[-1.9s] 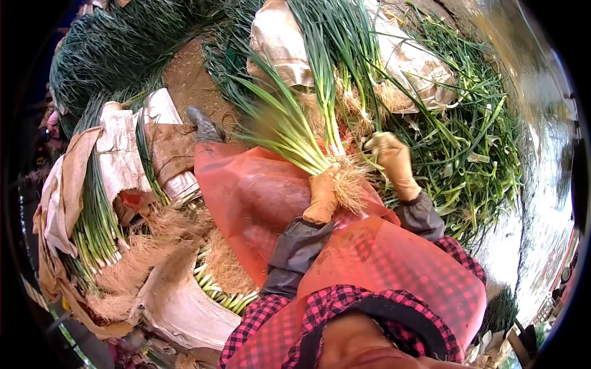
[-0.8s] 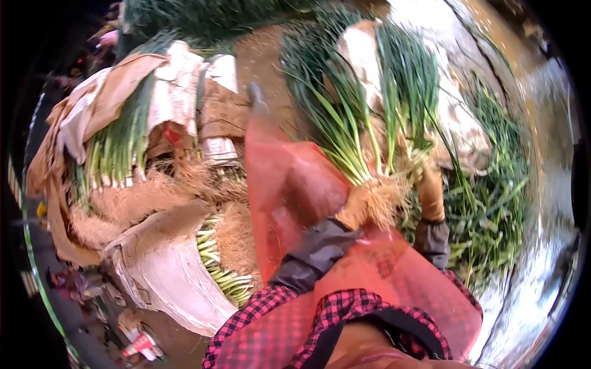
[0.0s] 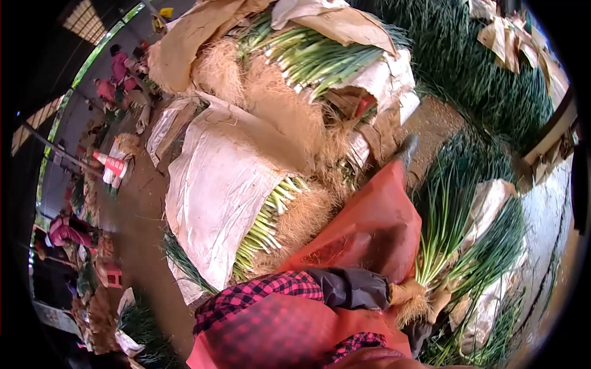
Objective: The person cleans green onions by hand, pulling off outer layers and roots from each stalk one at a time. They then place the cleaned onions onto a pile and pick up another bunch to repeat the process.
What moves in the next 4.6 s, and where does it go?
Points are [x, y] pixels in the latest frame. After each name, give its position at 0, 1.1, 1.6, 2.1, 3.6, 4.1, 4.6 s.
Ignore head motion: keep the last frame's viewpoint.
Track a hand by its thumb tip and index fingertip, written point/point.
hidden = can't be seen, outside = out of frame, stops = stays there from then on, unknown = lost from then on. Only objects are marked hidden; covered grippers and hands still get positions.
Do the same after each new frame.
bunch of green onions: [439, 231] [451, 234] [453, 248] [452, 256] [461, 258] [453, 250] [431, 238]
left hand: [428, 289]/[432, 285] [434, 279]/[440, 286] [427, 284]/[429, 290] [423, 294]/[424, 298] [425, 299]/[427, 303] [423, 305]/[425, 309] [431, 301]/[438, 307]
right hand: [447, 277]/[441, 279] [441, 312]/[444, 309] [435, 289]/[432, 287] [453, 293]/[470, 284] [446, 290]/[451, 281] [431, 308]/[440, 299] [428, 299]/[427, 297]

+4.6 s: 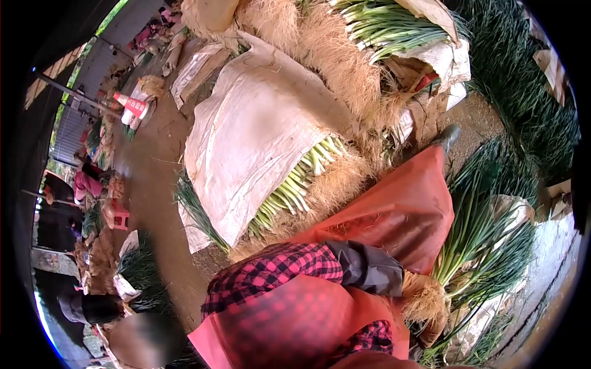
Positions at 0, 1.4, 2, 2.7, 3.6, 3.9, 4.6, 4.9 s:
bunch of green onions: [466, 238] [370, 251] [409, 177] [232, 149] [250, 153] [264, 155] stops
handful of loose onion leaves: hidden [446, 354] hidden hidden outside outside hidden hidden
left hand: [447, 301]/[451, 309] [258, 218]/[271, 218] [248, 234]/[259, 221] [292, 208]/[295, 190] [275, 199]/[259, 202] [364, 159]/[356, 144] [448, 300]/[448, 295] [443, 290]/[443, 287]
right hand: [440, 298]/[439, 295] outside/[439, 368] [551, 188]/[545, 160] [481, 194]/[475, 176] outside outside [463, 292]/[464, 288] [451, 298]/[450, 295]

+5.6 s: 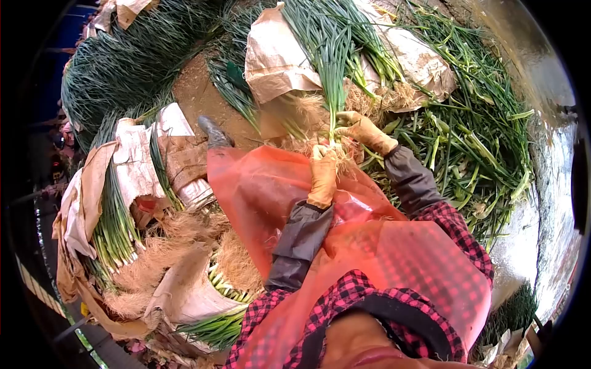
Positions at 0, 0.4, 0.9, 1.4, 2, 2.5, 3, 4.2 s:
bunch of green onions: [332, 92] [350, 106] [349, 102] [340, 85] [339, 102] [302, 117] [294, 121] [303, 137]
left hand: [334, 149]/[331, 148] [332, 149]/[330, 146] [334, 147]/[329, 148] [345, 149]/[337, 138] [333, 168]/[335, 168] [313, 156]/[322, 150] [306, 162]/[318, 162] [332, 163]/[335, 155]
right hand: [339, 129]/[338, 113] [363, 187]/[364, 186] [344, 166]/[340, 164] [348, 144]/[353, 149] [338, 129]/[331, 124] [325, 110]/[311, 116] [336, 92]/[333, 96] [392, 118]/[392, 114]

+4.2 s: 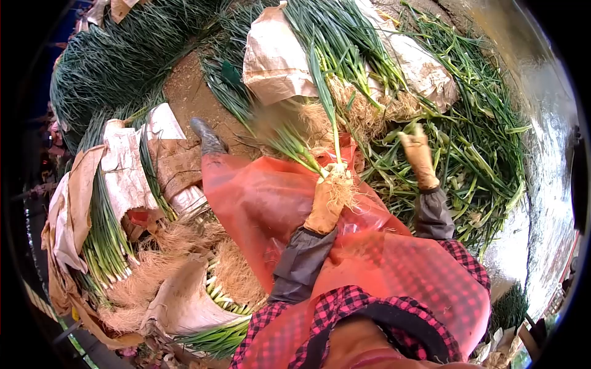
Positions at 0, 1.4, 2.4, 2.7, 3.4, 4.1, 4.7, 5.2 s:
bunch of green onions: [309, 148] [306, 143] [312, 146] [308, 152] [313, 149] [321, 152] [273, 188] [316, 157]
left hand: [339, 176]/[342, 168] [344, 175]/[347, 167] [344, 179]/[351, 175] [344, 184]/[351, 183] [349, 187]/[354, 180] [357, 191]/[357, 187] [283, 245]/[294, 245] [332, 185]/[352, 189]
right hand: [401, 131]/[399, 126] [385, 109]/[391, 104] [361, 163]/[354, 149] [339, 177]/[340, 173] [366, 167]/[356, 168] [409, 192]/[404, 190] [408, 64]/[397, 59] [344, 191]/[346, 188]

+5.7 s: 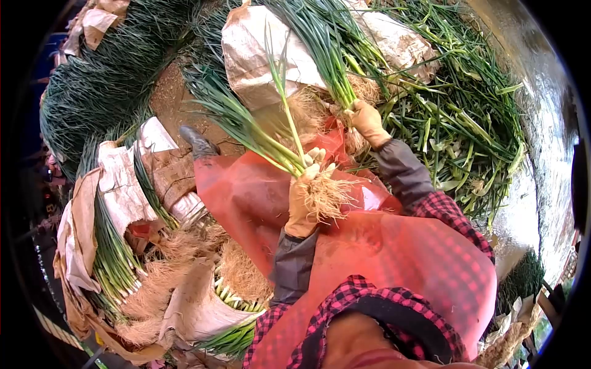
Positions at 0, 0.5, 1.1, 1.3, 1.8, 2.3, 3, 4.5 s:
bunch of green onions: [270, 140] [297, 141] [295, 139] [300, 143] [292, 144] [272, 151] [299, 137] [301, 138]
left hand: [315, 166]/[311, 155] [342, 162]/[343, 162] [338, 160]/[333, 159] [340, 168]/[336, 167] [332, 163]/[335, 159] [284, 195]/[296, 178] [346, 164]/[343, 156] [356, 158]/[367, 159]
right hand: [348, 113]/[353, 112] [405, 106]/[401, 102] [424, 120]/[436, 107] [348, 147]/[337, 137] [344, 148]/[348, 152] [377, 52]/[377, 51] [337, 134]/[326, 133] [378, 136]/[373, 142]

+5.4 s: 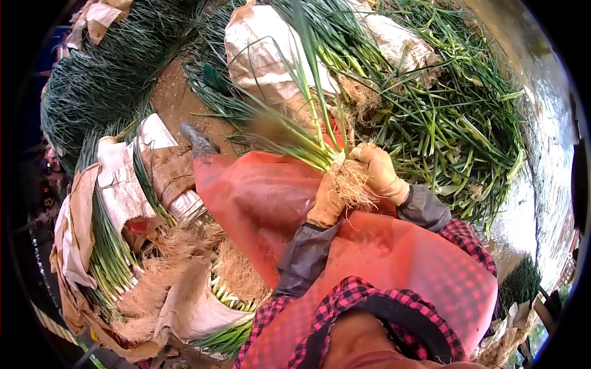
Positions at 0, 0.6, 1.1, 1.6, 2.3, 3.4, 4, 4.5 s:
bunch of green onions: [305, 138] [265, 124] [254, 86] [265, 126] [279, 133] [273, 138] [284, 136] [283, 135]
handful of loose onion leaves: [411, 97] [404, 80] [511, 113] hidden hidden hidden hidden hidden
left hand: [340, 161]/[352, 159] [275, 149]/[282, 138] [296, 114]/[298, 105] [314, 154]/[312, 141] [329, 160]/[335, 159] [316, 157]/[321, 149] [330, 161]/[335, 160] [326, 153]/[328, 154]
right hand: [348, 164]/[355, 159] [354, 100]/[351, 95] [502, 124]/[505, 120] [360, 72]/[366, 70] [311, 111]/[308, 110] [443, 134]/[447, 123] [361, 114]/[360, 102] [341, 142]/[340, 140]

